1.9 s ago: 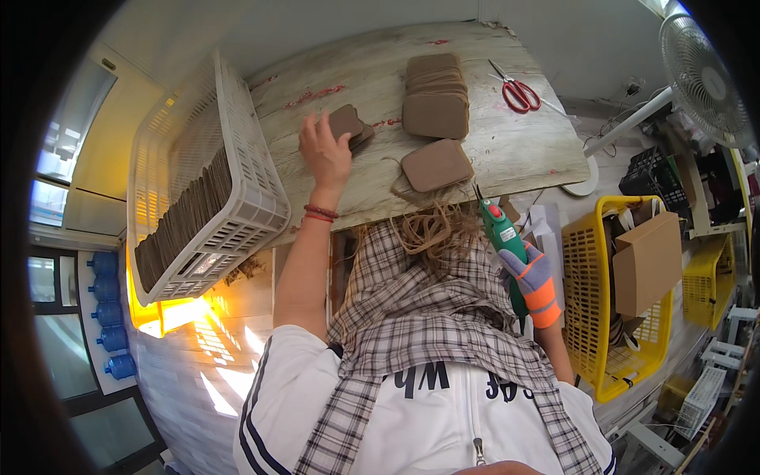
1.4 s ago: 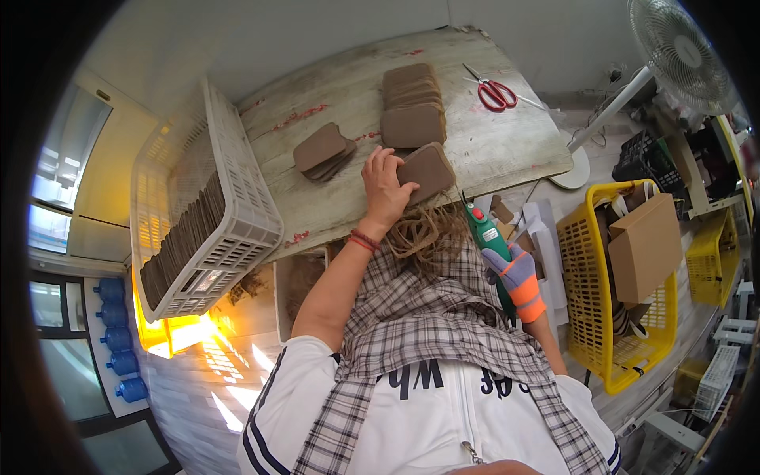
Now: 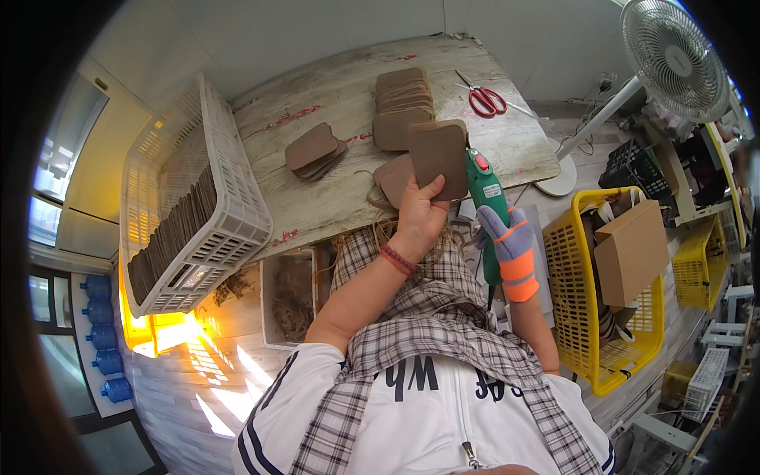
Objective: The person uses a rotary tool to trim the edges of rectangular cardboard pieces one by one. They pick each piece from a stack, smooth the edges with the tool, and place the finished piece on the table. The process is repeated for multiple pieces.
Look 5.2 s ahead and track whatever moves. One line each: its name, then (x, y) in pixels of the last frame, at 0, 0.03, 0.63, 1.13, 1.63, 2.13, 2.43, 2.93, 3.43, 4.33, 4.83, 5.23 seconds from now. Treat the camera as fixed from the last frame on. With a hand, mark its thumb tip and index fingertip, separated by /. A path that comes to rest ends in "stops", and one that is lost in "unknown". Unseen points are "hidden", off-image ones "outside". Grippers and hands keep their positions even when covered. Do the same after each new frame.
green electric cutting tool: (488, 194) (488, 194) (486, 226) (471, 227) (461, 242) (453, 240) (450, 229) (474, 240) (455, 241) (436, 227) (438, 232) (439, 236)
brown cardboard piece: (439, 159) (440, 162) (414, 184) (410, 215) (388, 214) (400, 239) (381, 212) (318, 142) (318, 145) hidden hidden hidden
stack of brown cardboard pieces: (318, 158) (318, 158) (318, 158) (318, 158) (318, 158) (318, 158) (318, 158) (318, 158) (324, 152) (326, 162) (352, 187) (360, 196)
left hand: (442, 176)/(437, 155) (443, 178)/(438, 157) (401, 196)/(407, 173) (398, 218)/(403, 200) (381, 200)/(380, 192) (402, 225)/(404, 214) (376, 199)/(380, 178) (323, 158)/(309, 130) (326, 168)/(298, 138) (316, 190)/(306, 169) (348, 209)/(341, 182) (349, 214)/(344, 189)
right hand: (481, 210)/(484, 211) (482, 210)/(485, 210) (484, 244)/(488, 237) (469, 246)/(476, 243) (465, 258)/(468, 256) (457, 258)/(460, 253) (449, 248)/(454, 243) (473, 256)/(476, 255) (456, 259)/(461, 254) (431, 250)/(444, 229) (435, 266)/(451, 226) (440, 270)/(452, 229)

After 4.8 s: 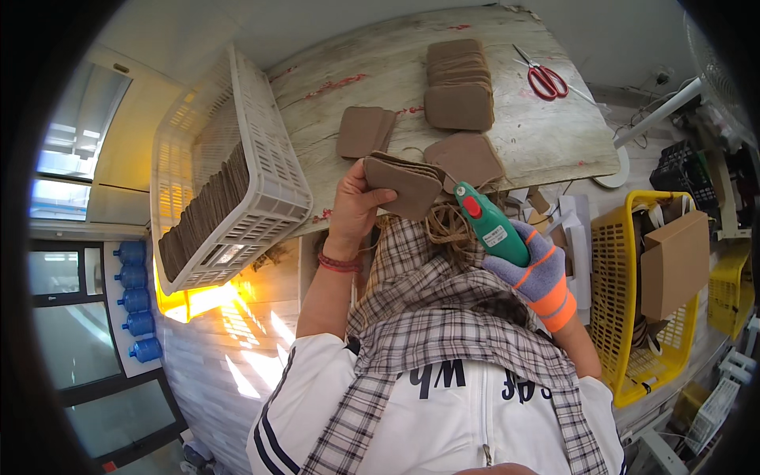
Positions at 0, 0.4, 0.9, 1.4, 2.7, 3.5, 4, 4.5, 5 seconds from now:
green electric cutting tool: (492, 228) (492, 233) (491, 235) (488, 230) (533, 218) (548, 198) (556, 203) (535, 226) (526, 227)
stack of brown cardboard pieces: (404, 185) (416, 194) (414, 187) (425, 192) (375, 143) stops
brown cardboard piece: (464, 160) (464, 160) (464, 160) (464, 160) (448, 137) (498, 138) (493, 158) (470, 184) (453, 198)
left hand: (395, 193)/(389, 164) (396, 198)/(392, 171) (399, 195)/(392, 162) (408, 197)/(405, 168) (447, 154)/(439, 140) (503, 159)/(498, 137) (483, 176)/(483, 151) (454, 194)/(463, 169) (436, 191)/(439, 176)
right hand: (485, 265)/(506, 222) (490, 271)/(507, 226) (485, 271)/(503, 230) (482, 266)/(501, 225) (524, 240)/(534, 226) (539, 218)/(542, 214) (550, 229)/(552, 222) (532, 251)/(535, 238) (527, 251)/(528, 242)

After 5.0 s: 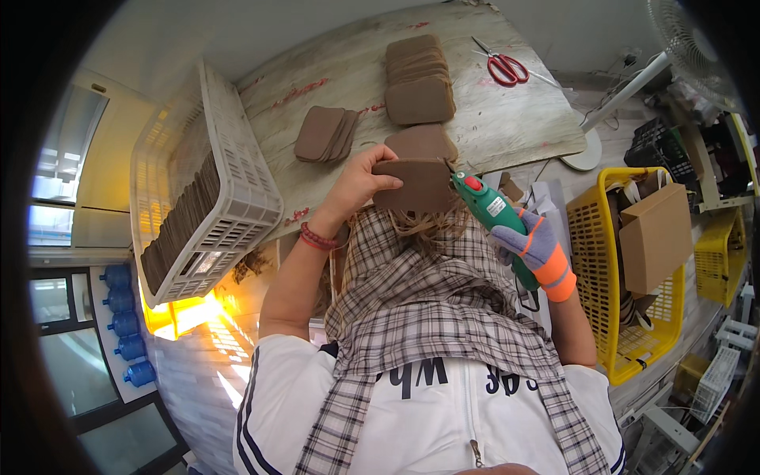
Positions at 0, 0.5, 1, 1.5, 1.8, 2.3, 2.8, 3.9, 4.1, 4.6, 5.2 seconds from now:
green electric cutting tool: (490, 208) (476, 217) (457, 207) (491, 216) (497, 220) (495, 213) (500, 196) (511, 213) (501, 217) (490, 218) (477, 230)
brown cardboard piece: (413, 185) (402, 189) (411, 215) (320, 125) stops
brown cardboard piece: (420, 144) (420, 144) (420, 144) (420, 144) (426, 153) (412, 149) (439, 124) (440, 170) (435, 186) (420, 204) (405, 205)
left hand: (399, 182)/(401, 168) (400, 178)/(400, 169) (411, 196)/(412, 184) (360, 136)/(347, 112) (407, 158)/(396, 136) (394, 150)/(397, 142) (443, 138)/(432, 119) (420, 179)/(427, 153) (417, 193)/(427, 168) (403, 205)/(414, 186) (399, 188)/(399, 179)
right hand: (493, 231)/(494, 224) (479, 239)/(482, 232) (461, 228)/(465, 219) (491, 234)/(494, 232) (495, 240)/(498, 237) (491, 232)/(494, 229) (494, 218)/(499, 213) (508, 238)/(513, 225) (498, 240)/(502, 226) (492, 239)/(495, 234) (482, 251)/(484, 244)

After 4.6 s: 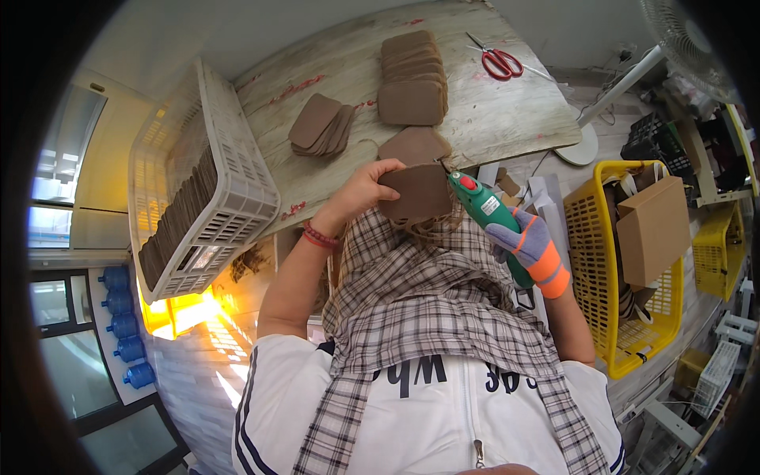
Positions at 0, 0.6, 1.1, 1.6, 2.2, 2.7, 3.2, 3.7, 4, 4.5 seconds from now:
green electric cutting tool: (486, 208) (473, 220) (455, 214) (484, 203) (496, 209) (504, 200) (493, 188) (504, 177) (510, 172) (499, 204)
brown cardboard piece: (414, 192) (400, 194) (413, 220) (312, 119) stops
brown cardboard piece: (414, 146) (414, 146) (414, 146) (414, 146) (415, 147) (438, 152) (421, 111) (450, 130) (456, 142) (422, 161)
left hand: (399, 196)/(409, 178) (394, 180)/(394, 171) (413, 204)/(416, 195) (299, 124)/(278, 110) (404, 157)/(387, 137) (429, 162)/(426, 147) (425, 127)/(411, 110) (454, 145)/(445, 124) (459, 158)/(453, 137) (409, 172)/(414, 151)
right hand: (488, 228)/(491, 224) (478, 241)/(480, 235) (459, 234)/(464, 228) (483, 221)/(487, 219) (494, 227)/(498, 226) (500, 218)/(502, 218) (489, 212)/(491, 205) (495, 196)/(500, 192) (503, 191)/(506, 189) (498, 227)/(501, 216)

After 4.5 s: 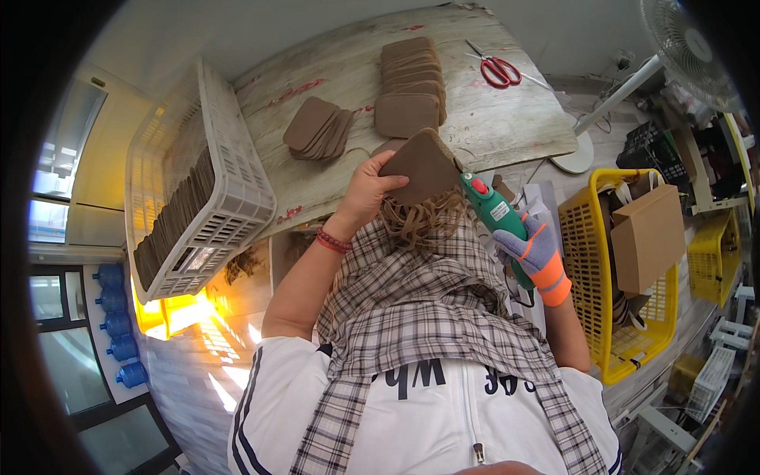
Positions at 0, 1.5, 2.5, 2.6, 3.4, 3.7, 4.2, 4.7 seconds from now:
green electric cutting tool: (495, 211) (436, 224) (441, 222) (441, 223) (437, 205) (467, 204) (488, 217) (489, 213)
brown cardboard piece: (420, 167) (358, 216) (357, 215) (358, 215) (356, 191) (304, 124) stops
brown cardboard piece: (388, 147) (388, 147) (388, 147) (388, 147) (388, 147) (388, 147) (408, 158) (402, 159)
left hand: (407, 179)/(412, 158) (358, 204)/(358, 195) (353, 205)/(342, 160) (354, 205)/(343, 159) (342, 177)/(331, 147) (290, 126)/(276, 118) (404, 171)/(388, 144) (396, 152)/(392, 152)
right hand: (494, 234)/(497, 223) (443, 242)/(447, 237) (445, 242)/(451, 229) (445, 242)/(451, 229) (440, 226)/(446, 219) (471, 223)/(475, 222) (485, 234)/(491, 234) (487, 230)/(491, 231)

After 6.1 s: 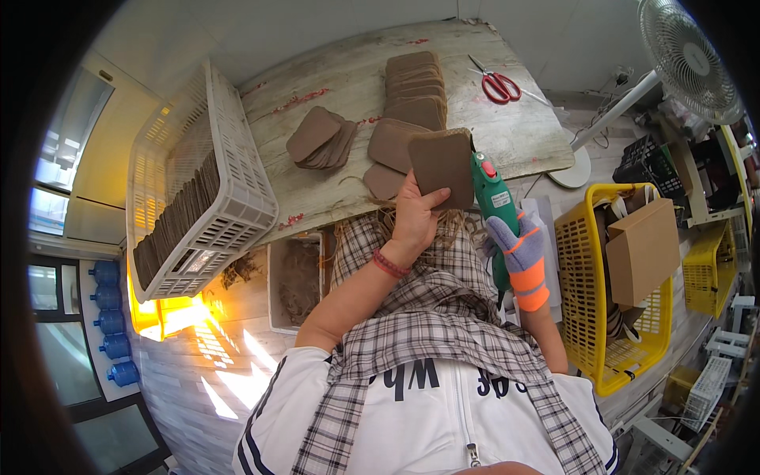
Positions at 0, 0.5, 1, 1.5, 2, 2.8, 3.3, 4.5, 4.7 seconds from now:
green electric cutting tool: (495, 199) (493, 223) (474, 226) (470, 232) (468, 239) (451, 237) (468, 224) (467, 196) (467, 193)
brown cardboard piece: (443, 169) (420, 185) (419, 216) (397, 215) (388, 205) (406, 239) (308, 127) stops
brown cardboard piece: (384, 182) (384, 182) (384, 182) (384, 182) (384, 182) (384, 182) (384, 182) (387, 129) (393, 127)
left hand: (450, 189)/(443, 161) (407, 200)/(416, 171) (406, 227)/(420, 201) (382, 212)/(387, 195) (379, 193)/(378, 181) (404, 224)/(407, 212) (299, 134)/(286, 119) (396, 141)/(389, 129) (404, 139)/(400, 127)
right hand: (488, 221)/(491, 213) (490, 246)/(494, 233) (472, 248)/(478, 239) (474, 253)/(476, 249) (471, 258)/(473, 254) (454, 255)/(456, 246) (470, 242)/(473, 240) (460, 214)/(467, 212) (460, 213)/(467, 209)

